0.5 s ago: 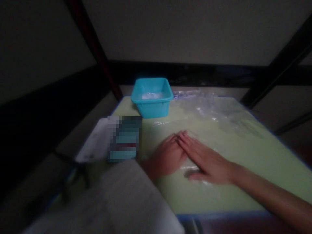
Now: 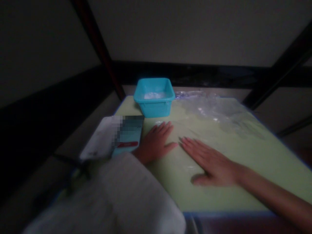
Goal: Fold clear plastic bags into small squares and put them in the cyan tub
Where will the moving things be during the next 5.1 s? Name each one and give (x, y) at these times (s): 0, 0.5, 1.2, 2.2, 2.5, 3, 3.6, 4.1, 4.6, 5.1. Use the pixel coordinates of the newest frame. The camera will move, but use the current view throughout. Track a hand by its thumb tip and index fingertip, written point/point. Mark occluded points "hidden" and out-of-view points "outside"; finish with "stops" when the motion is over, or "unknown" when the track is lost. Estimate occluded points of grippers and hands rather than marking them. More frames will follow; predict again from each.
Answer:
clear plastic bag: (190, 161) (194, 159) (199, 159) (202, 158) (202, 158) (204, 163) (201, 159) (204, 171) (201, 161) (201, 160)
left hand: (175, 144)/(173, 128) (184, 163)/(192, 146) (188, 148)/(187, 133) (197, 168)/(201, 149) (191, 169)/(197, 151) (203, 176)/(210, 155) (190, 178)/(196, 153) (207, 192)/(215, 163) (188, 180)/(201, 157) (186, 188)/(198, 163)
right hand: (193, 185)/(184, 145) (203, 157)/(194, 132) (195, 137)/(191, 125) (212, 119)/(205, 122) (216, 118)/(210, 121) (222, 130)/(219, 148) (224, 142)/(235, 162) (228, 170)/(231, 181) (234, 178)/(235, 185) (235, 202)/(231, 205)

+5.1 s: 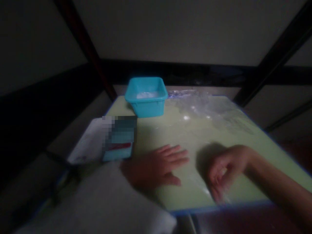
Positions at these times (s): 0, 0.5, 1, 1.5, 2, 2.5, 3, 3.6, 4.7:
left hand: (181, 186)/(193, 161) (188, 160)/(191, 141) (185, 160)/(187, 141) (177, 148)/(173, 132) (176, 146)/(172, 132) (178, 147)/(176, 135) (178, 147)/(174, 135) (177, 146)/(173, 134) (173, 142)/(170, 130)
right hand: (228, 195)/(224, 199) (205, 123)/(200, 127) unknown

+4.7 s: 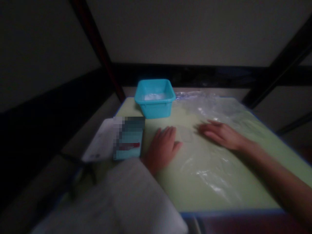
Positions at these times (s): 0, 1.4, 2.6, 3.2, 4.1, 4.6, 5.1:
clear plastic bag: (201, 161) (200, 155) (199, 153) (200, 155) (204, 150) (202, 150) (202, 149)
left hand: (180, 143)/(177, 131) (177, 142)/(173, 128) (176, 142)/(173, 129) (175, 142)/(172, 129) (194, 174)/(205, 165) (194, 168)/(198, 168) (191, 174)/(199, 172)
right hand: (205, 135)/(197, 132) (217, 132)/(209, 118) (219, 140)/(214, 114) (214, 128)/(206, 126) (217, 143)/(221, 147) (232, 184)/(230, 181) (233, 179)/(229, 186)

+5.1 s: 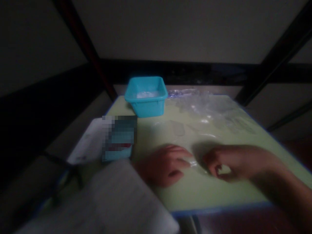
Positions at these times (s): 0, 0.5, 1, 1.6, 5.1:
clear plastic bag: (195, 147) (192, 144) (191, 141) stops
left hand: (184, 173)/(192, 170) (183, 172)/(190, 168) (189, 183)/(199, 162) (187, 193)/(200, 162) (190, 194)/(202, 165)
right hand: (224, 176)/(220, 184) (201, 142)/(200, 142) (199, 136)/(197, 134) (196, 135)/(196, 133) unknown

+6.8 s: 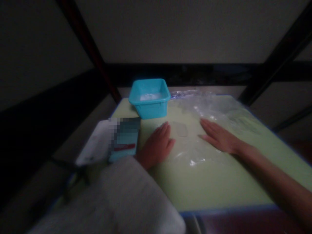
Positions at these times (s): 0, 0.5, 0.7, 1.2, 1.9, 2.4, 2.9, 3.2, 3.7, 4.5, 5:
clear plastic bag: (189, 143) (189, 143) (189, 143) (189, 143) (191, 145) (192, 148) (189, 156) (192, 159) (195, 163) (192, 166) (192, 161)
left hand: (174, 141)/(172, 128) (174, 145)/(169, 129) (174, 145)/(169, 129) (173, 139)/(174, 128) (179, 157)/(184, 155) (182, 169)/(188, 172) unknown

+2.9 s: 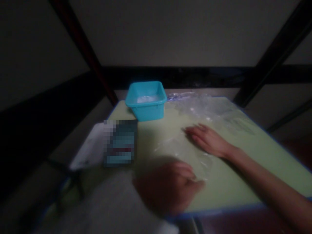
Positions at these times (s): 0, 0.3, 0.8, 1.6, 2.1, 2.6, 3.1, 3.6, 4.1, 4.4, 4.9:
clear plastic bag: (186, 157) (189, 160) (191, 164) (189, 167) (189, 163) (189, 160) (190, 158) (189, 156) (187, 146) (187, 151) (186, 147)
right hand: (192, 138)/(184, 133) (188, 142)/(180, 135) (186, 151)/(173, 139) (199, 136)/(191, 135) (205, 128)/(195, 123) (204, 127)/(198, 122) (193, 130)/(185, 124) (185, 127)/(177, 120) (184, 173)/(169, 164) (187, 212)/(162, 179) (189, 180)/(168, 166)

